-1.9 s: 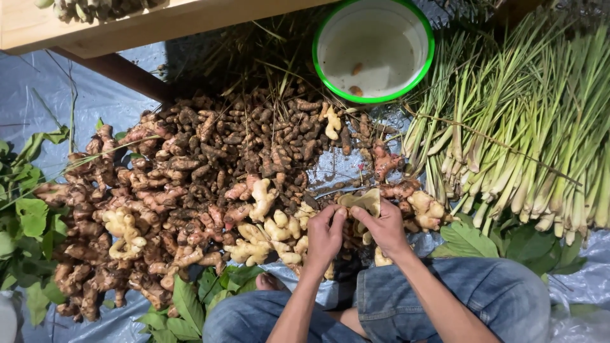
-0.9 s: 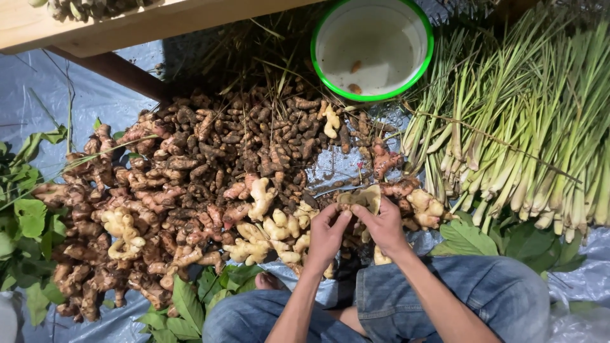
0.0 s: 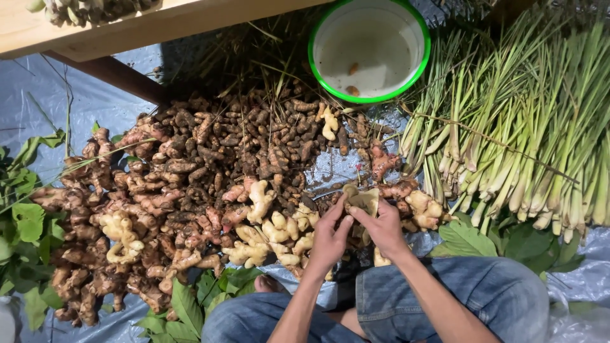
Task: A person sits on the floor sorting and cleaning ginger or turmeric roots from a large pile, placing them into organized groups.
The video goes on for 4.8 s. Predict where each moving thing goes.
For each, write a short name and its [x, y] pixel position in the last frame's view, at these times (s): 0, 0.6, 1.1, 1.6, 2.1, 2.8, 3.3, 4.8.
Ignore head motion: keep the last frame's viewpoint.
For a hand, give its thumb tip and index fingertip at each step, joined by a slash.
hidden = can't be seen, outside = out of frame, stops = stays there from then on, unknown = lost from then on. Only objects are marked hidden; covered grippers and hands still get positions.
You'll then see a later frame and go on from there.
left hand: [354, 216]/[350, 192] [352, 216]/[350, 196] [352, 217]/[349, 195] [354, 216]/[351, 199] [350, 215]/[349, 206] [345, 214]/[346, 196] [349, 213]/[349, 198] [348, 212]/[345, 202]
right hand: [349, 209]/[351, 206] [355, 204]/[355, 207] [346, 207]/[352, 208] [354, 201]/[356, 207] [349, 207]/[353, 209] [349, 202]/[351, 207] [350, 205]/[353, 210] [358, 199]/[356, 211]

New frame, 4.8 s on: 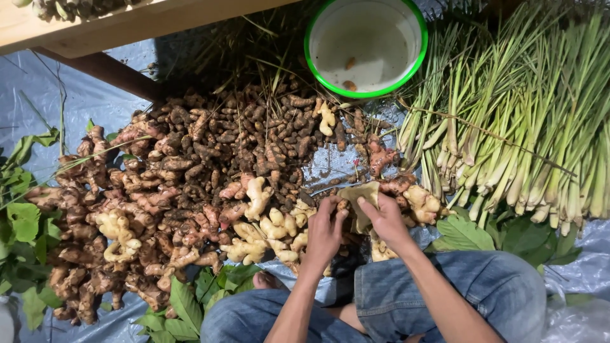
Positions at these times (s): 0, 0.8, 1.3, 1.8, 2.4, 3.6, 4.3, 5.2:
left hand: [346, 210]/[343, 200] [349, 214]/[345, 199] [343, 209]/[344, 196] [336, 204]/[339, 199] [336, 207]/[340, 203] [349, 214]/[349, 199] [337, 209]/[339, 195] [334, 205]/[343, 199]
right hand: [356, 197]/[354, 209] [348, 207]/[351, 204] [350, 203]/[352, 204] [347, 210]/[348, 211] [344, 218]/[349, 222] [343, 211]/[349, 215] [348, 204]/[353, 225] [363, 202]/[358, 200]

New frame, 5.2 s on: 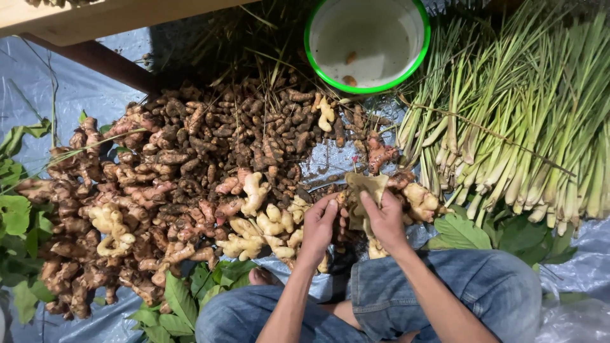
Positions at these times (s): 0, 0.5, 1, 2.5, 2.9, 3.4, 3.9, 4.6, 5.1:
stained beige cloth: [364, 192] [364, 199] [356, 197] [364, 213] [362, 215] [350, 203] [362, 205] [350, 200] [352, 200]
small turmeric root: [340, 198] [344, 201] [346, 204] [340, 215] [345, 218] hidden hidden hidden hidden
left hand: [332, 199]/[341, 193] [336, 202]/[343, 199] [333, 199]/[340, 198] [344, 222]/[345, 205] [343, 220]/[349, 213] [336, 215]/[340, 212] [329, 200]/[340, 197] [329, 199]/[344, 186] [342, 217]/[348, 180]
right hand: [361, 196]/[356, 194] [348, 203]/[352, 205] [345, 208]/[351, 214] [353, 227]/[351, 210] [352, 223]/[349, 215] [346, 224]/[341, 206] [352, 210]/[365, 218] [344, 201]/[347, 211] [357, 199]/[360, 173]

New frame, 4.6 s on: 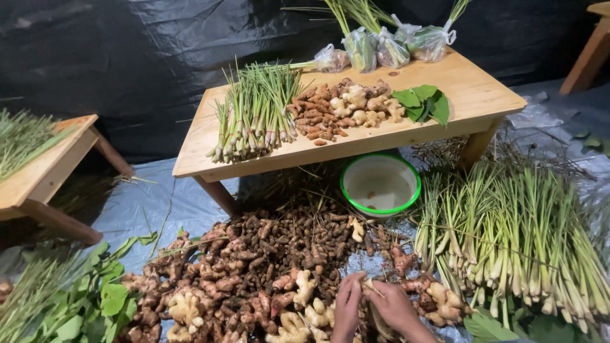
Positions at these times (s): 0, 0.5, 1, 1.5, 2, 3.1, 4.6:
stained beige cloth: [373, 290] [374, 282] [376, 282] [378, 283] [382, 309] [360, 292] [359, 292]
left hand: [358, 284]/[368, 276] [368, 286]/[370, 270] [380, 298]/[382, 289] [374, 295]/[372, 284] [370, 289]/[373, 295] [358, 281]/[369, 285] [362, 287]/[368, 282]
right hand: [368, 290]/[371, 299] [378, 281]/[378, 266] [376, 282]/[367, 273] [377, 274]/[375, 267] [379, 272]/[377, 271] [368, 269]/[367, 254] [369, 266]/[363, 266]

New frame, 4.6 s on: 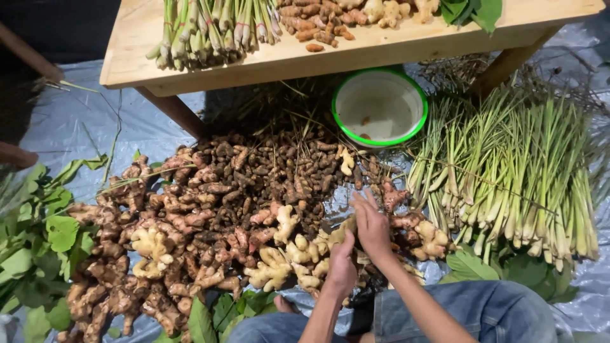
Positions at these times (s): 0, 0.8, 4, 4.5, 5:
stained beige cloth: [344, 232] [335, 232] hidden hidden [350, 220]
right hand: [357, 205]/[350, 203] [351, 230]/[347, 220] [313, 32]/outside [316, 28]/outside [346, 58]/[355, 23]

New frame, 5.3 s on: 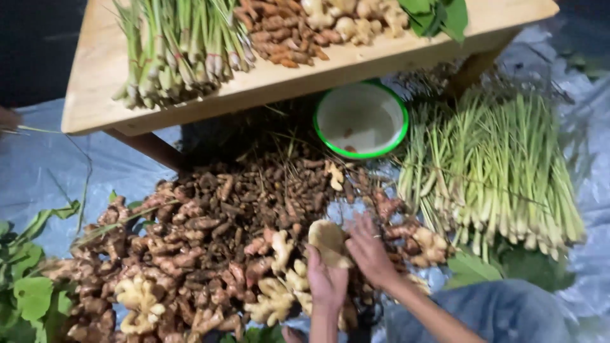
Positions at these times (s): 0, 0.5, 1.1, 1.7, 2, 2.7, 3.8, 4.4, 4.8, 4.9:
stained beige cloth: [329, 242] [329, 239] [316, 258] [317, 268] [320, 274] [314, 269] [365, 280] [359, 287] [344, 277] [343, 275]
left hand: [307, 245]/[329, 228] [300, 242]/[312, 226] [284, 251]/[303, 236] [279, 249]/[301, 244] [290, 242]/[294, 253] [272, 251]/[293, 241] [322, 285]/[347, 261] [322, 269]/[340, 254] [322, 250]/[338, 241] [325, 254]/[341, 246]
right hand: [350, 245]/[346, 219] [350, 263]/[345, 257] [391, 263]/[391, 256] [375, 281]/[380, 249] [358, 275]/[367, 243] [351, 260]/[353, 232] [383, 312]/[380, 306] outside/[372, 337] [349, 324]/[349, 291] [351, 303]/[348, 287]

